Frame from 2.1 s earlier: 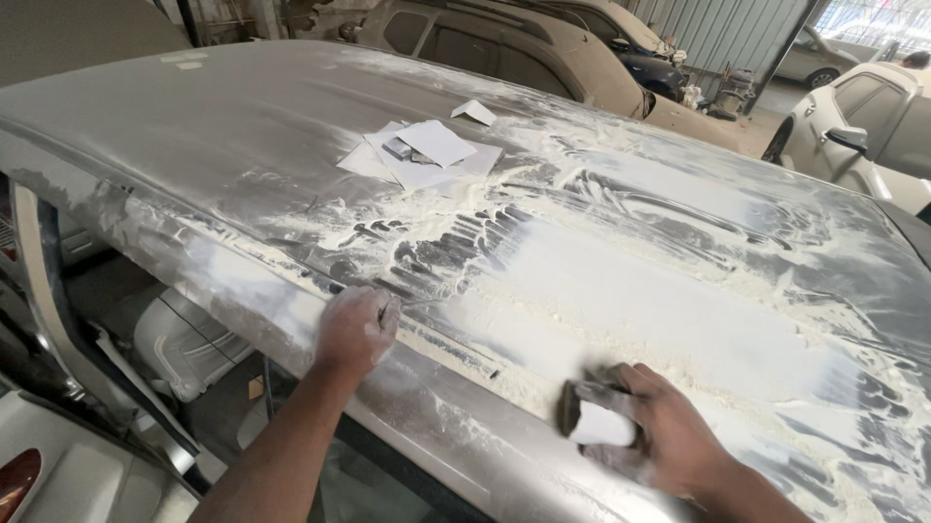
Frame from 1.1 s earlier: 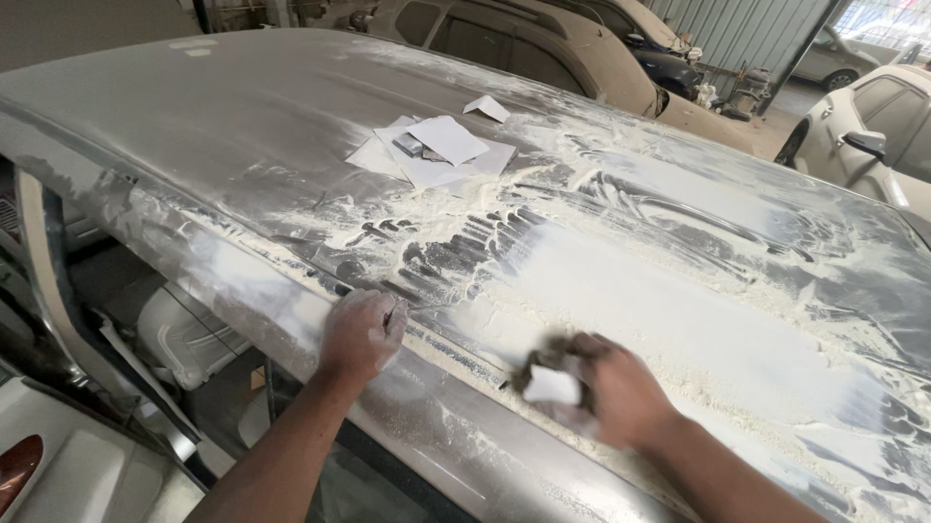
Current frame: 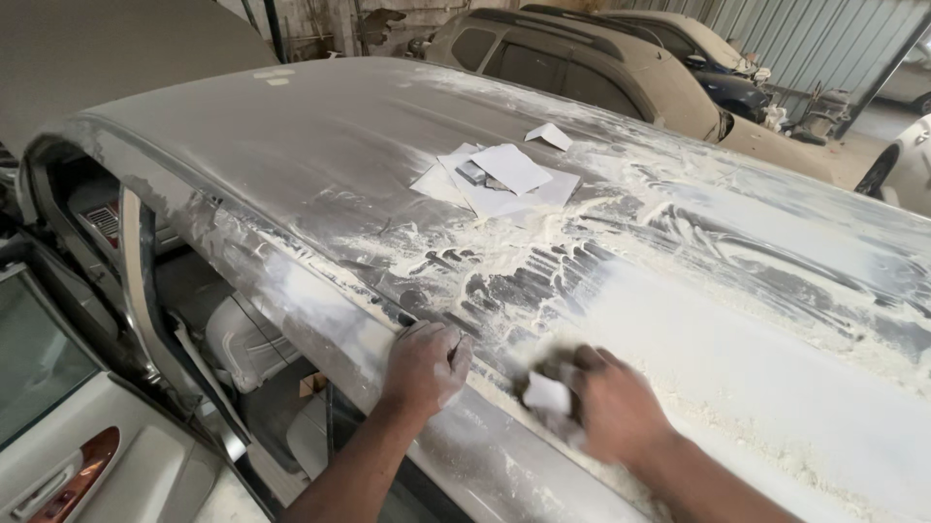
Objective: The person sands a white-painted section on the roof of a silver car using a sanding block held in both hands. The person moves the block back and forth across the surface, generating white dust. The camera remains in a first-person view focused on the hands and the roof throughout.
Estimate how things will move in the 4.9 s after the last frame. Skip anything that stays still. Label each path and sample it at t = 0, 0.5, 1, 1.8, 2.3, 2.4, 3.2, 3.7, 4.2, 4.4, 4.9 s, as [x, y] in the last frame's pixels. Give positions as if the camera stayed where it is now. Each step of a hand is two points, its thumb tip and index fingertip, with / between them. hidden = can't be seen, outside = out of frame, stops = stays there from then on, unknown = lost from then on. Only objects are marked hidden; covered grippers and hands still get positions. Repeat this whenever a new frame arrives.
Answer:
dark sanding block wrapped with white sandpaper: [548, 388] [532, 361] [522, 345] outside outside outside [674, 429] [667, 430] [664, 416] [662, 415] [632, 434]
left hand: [465, 345]/[449, 356] [463, 344]/[448, 350] [461, 343]/[446, 355] outside/[742, 452] outside/[800, 482] [715, 486]/[673, 394] [685, 484]/[691, 389] [662, 483]/[651, 399] [659, 458]/[666, 374] [658, 456]/[661, 377] [614, 470]/[660, 419]
right hand: [535, 402]/[533, 353] [526, 381]/[546, 351] [522, 370]/[543, 333] outside outside outside [738, 512]/[742, 480] outside outside outside outside

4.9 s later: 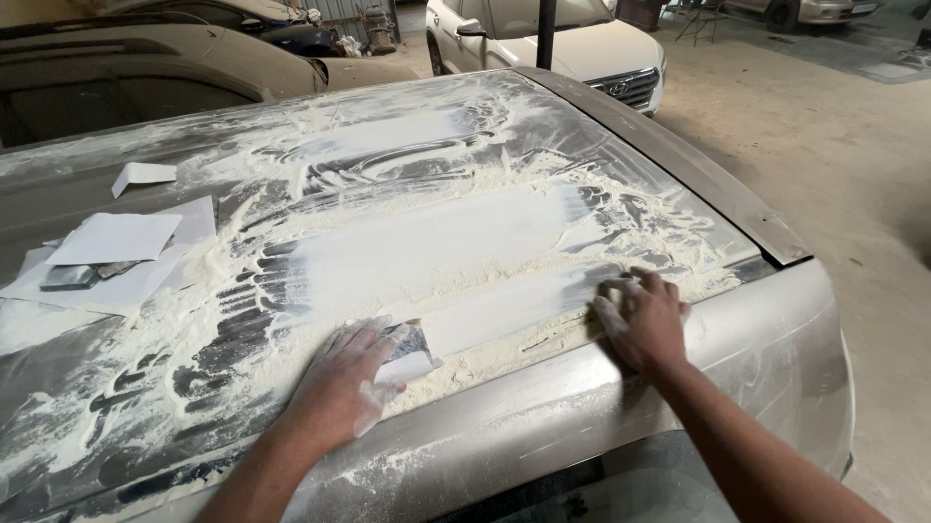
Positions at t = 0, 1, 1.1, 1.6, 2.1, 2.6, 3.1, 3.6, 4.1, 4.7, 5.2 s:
dark sanding block wrapped with white sandpaper: [399, 353] [448, 342] [500, 316] [518, 311] [564, 296] [594, 279] [521, 312] stops
left hand: [401, 390]/[398, 327] [425, 382]/[406, 352] [474, 355]/[454, 325] [491, 354]/[477, 323] [530, 341]/[520, 308] [560, 324]/[545, 293] [494, 348]/[485, 297] [504, 277]/[503, 236] [466, 292]/[466, 246] [492, 314]/[499, 262] [518, 304]/[528, 258]
right hand: [595, 307]/[607, 292] [628, 328]/[638, 309] [629, 327]/[638, 306] [635, 332]/[640, 315] [640, 338]/[641, 319] [645, 337]/[644, 321] [653, 336]/[652, 317] [668, 351]/[666, 329] [679, 349]/[675, 329] [677, 352]/[674, 330] [688, 352]/[681, 330]

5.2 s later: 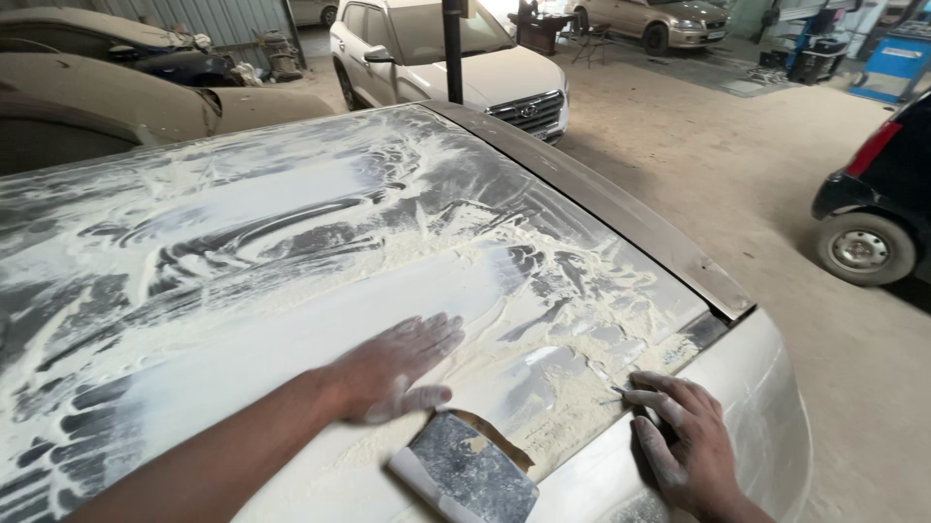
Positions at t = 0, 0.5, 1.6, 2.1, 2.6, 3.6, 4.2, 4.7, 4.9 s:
left hand: [447, 394]/[454, 328] outside/[261, 431] [400, 383]/[403, 317] [229, 493]/[239, 405] [423, 376]/[424, 310] [194, 508]/[192, 420] [331, 431]/[304, 358] [488, 332]/[466, 280] [415, 336]/[391, 289]
right hand: [640, 421]/[630, 394] [636, 407]/[630, 383] [654, 416]/[645, 393] [649, 400]/[644, 384] [644, 416]/[638, 395] [647, 394]/[641, 373] [625, 394]/[620, 377] [629, 402]/[619, 380] [621, 399]/[613, 375]

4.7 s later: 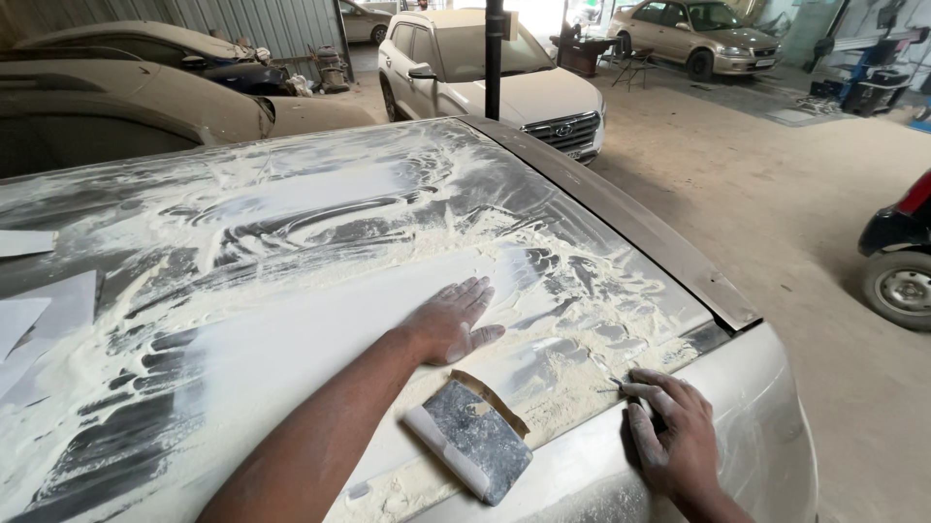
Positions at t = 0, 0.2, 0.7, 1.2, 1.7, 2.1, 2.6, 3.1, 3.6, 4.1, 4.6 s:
dark sanding block wrapped with white sandpaper: [470, 434] [470, 434] [470, 434] [470, 434] [455, 417] [446, 402] [402, 367] [399, 363] [421, 396] [436, 379] [448, 340]
left hand: [506, 329]/[489, 281] [439, 327]/[420, 285] [338, 314]/[276, 299] [519, 285]/[469, 254] [453, 453]/[454, 348] [467, 435]/[447, 357] [407, 402]/[383, 339] [402, 407]/[374, 346] [415, 423]/[393, 354] [418, 397]/[417, 346] [449, 378]/[426, 322]
right hand: [636, 407]/[628, 386] [629, 405]/[623, 382] [604, 405]/[600, 383] [617, 407]/[610, 384] [478, 448]/[505, 365] [485, 419]/[457, 336] [444, 394]/[422, 318] [447, 394]/[426, 324] [464, 390]/[430, 331] [493, 380]/[456, 326] [500, 359]/[470, 311]

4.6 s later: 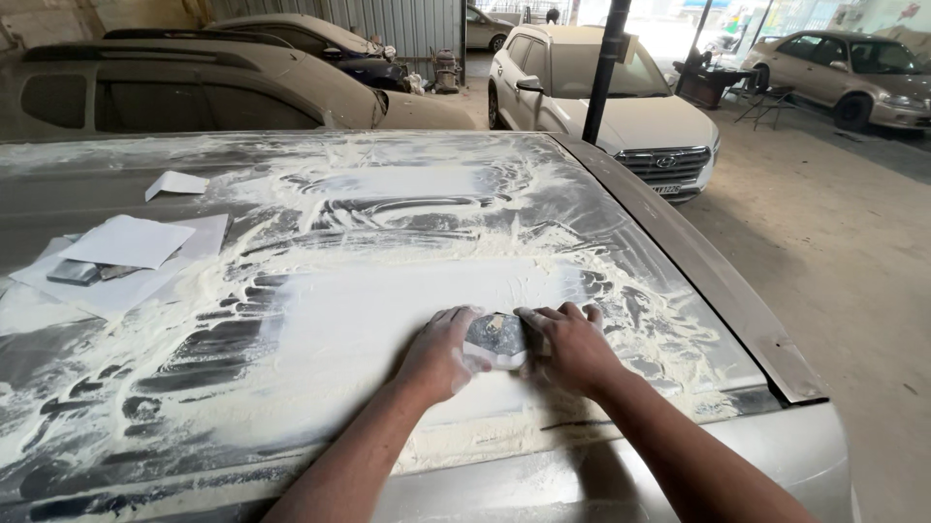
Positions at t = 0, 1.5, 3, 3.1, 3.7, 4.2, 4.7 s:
dark sanding block wrapped with white sandpaper: [496, 338] [445, 351] [344, 364] [347, 380] [328, 371] [322, 367] [317, 404]
left hand: [491, 377]/[481, 320] [439, 396]/[426, 339] [355, 401]/[338, 337] [355, 406]/[339, 340] [340, 400]/[330, 341] [335, 396]/[322, 337] [311, 421]/[313, 356]
right hand: [545, 373]/[526, 320] [473, 404]/[475, 330] [403, 408]/[406, 329] [401, 411]/[400, 332] [399, 401]/[392, 334] [396, 390]/[383, 327] [374, 428]/[375, 349]

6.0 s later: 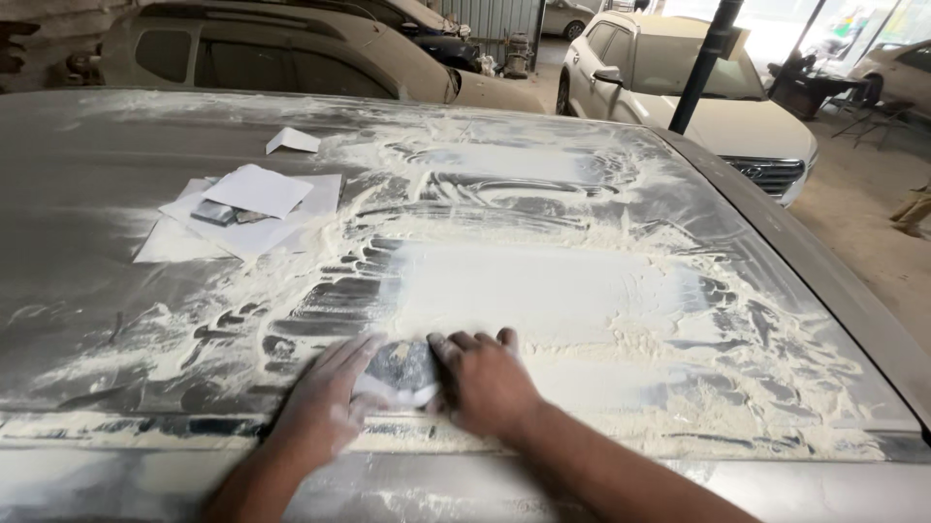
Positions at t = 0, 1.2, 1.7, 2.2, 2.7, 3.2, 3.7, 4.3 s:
dark sanding block wrapped with white sandpaper: [399, 372] [386, 353] [389, 328] [427, 365] [469, 366] [503, 335] [535, 377] [565, 339]
left hand: [381, 389]/[381, 322] [349, 382]/[369, 320] [374, 366]/[368, 306] [409, 376]/[410, 317] [447, 381]/[450, 322] [490, 368]/[487, 311] [507, 381]/[512, 327] [540, 374]/[548, 321]
right hand: [433, 394]/[439, 319] [422, 391]/[429, 325] [427, 371]/[440, 323] [461, 389]/[464, 329] [496, 407]/[505, 336] [545, 380]/[536, 318] [578, 398]/[567, 334] [608, 384]/[597, 326]

